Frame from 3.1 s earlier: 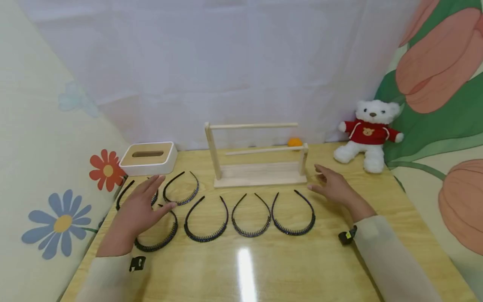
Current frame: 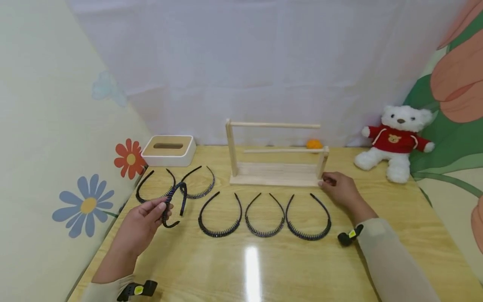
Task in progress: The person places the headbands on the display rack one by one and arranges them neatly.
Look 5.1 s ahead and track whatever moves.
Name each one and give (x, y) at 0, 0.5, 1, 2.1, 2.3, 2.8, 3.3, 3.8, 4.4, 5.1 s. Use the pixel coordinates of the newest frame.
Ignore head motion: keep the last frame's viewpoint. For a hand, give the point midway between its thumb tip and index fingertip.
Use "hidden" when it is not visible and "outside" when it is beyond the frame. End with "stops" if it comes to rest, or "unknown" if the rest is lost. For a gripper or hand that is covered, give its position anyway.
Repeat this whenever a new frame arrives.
black toothed headband: (174, 190) (170, 166) (177, 112) (229, 102) (233, 113) (238, 122) (253, 129) (281, 131) (305, 132) (311, 132)
left hand: (156, 200) (156, 171) (163, 121) (212, 112) (216, 121) (221, 130) (237, 136) (262, 135) (287, 136) (292, 136)

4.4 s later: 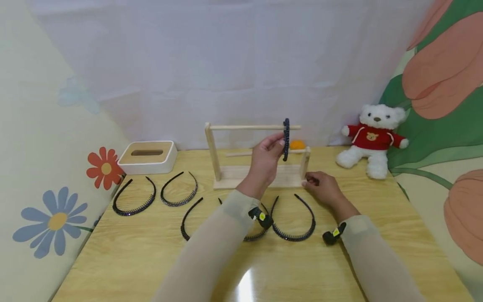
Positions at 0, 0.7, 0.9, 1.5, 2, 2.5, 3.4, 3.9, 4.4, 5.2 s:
black toothed headband: (183, 229) (183, 229) (183, 229) (183, 229) (183, 229) (183, 229) (206, 206) (176, 180) (159, 123) (209, 108)
left hand: (269, 137) (274, 137) (274, 137) (274, 138) (236, 165) (191, 224) (178, 220) (162, 181) (146, 133) (192, 116)

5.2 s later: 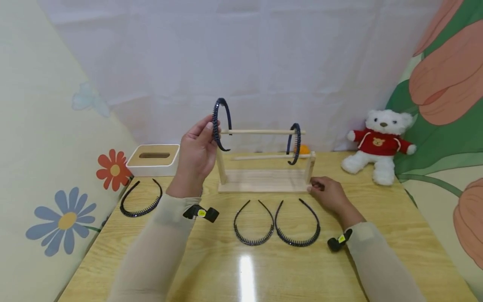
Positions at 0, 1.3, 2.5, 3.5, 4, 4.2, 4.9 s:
black toothed headband: (216, 112) (261, 137) (281, 138) stops
left hand: (199, 120) (243, 141) (265, 138) (267, 138) (264, 141) (260, 154) (229, 235)

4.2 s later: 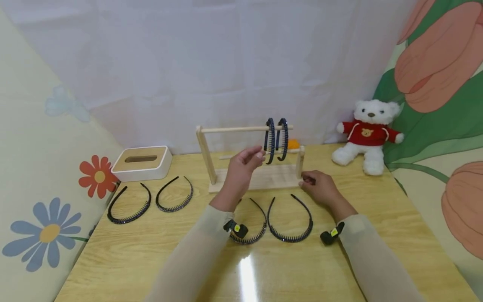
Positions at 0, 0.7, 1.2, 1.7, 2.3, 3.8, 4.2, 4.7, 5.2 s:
blue rhinestone headband: (247, 241) (247, 240) (239, 222) (190, 183) (149, 128) (211, 134) (222, 135) (252, 134) (260, 135)
left hand: (248, 152) (221, 236) (210, 227) (174, 185) (139, 139) (194, 140) (205, 142) (234, 139) (242, 138)

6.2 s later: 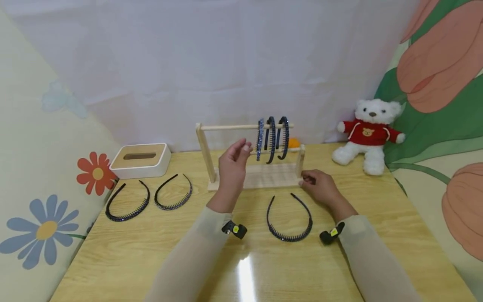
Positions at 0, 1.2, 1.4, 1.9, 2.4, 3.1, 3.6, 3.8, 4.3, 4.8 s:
black toothed headband: (290, 238) (291, 237) (291, 237) (288, 219) (215, 178) (167, 104) (172, 101) (171, 97) (180, 91) (208, 125)
left hand: (233, 142) (264, 233) (263, 234) (257, 223) (199, 181) (154, 123) (158, 117) (156, 115) (166, 113) (191, 139)

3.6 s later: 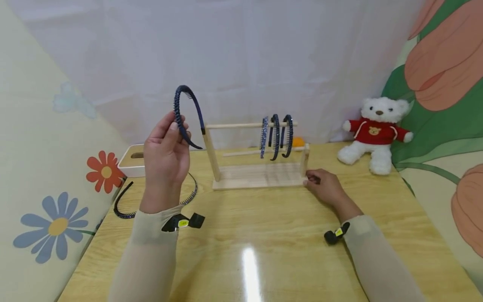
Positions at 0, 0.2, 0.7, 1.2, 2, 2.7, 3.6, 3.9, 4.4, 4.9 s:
black toothed headband: (177, 100) (176, 96) (185, 91) (212, 124) (245, 132) (250, 132) stops
left hand: (163, 116) (161, 114) (172, 112) (196, 138) (227, 145) (233, 144) stops

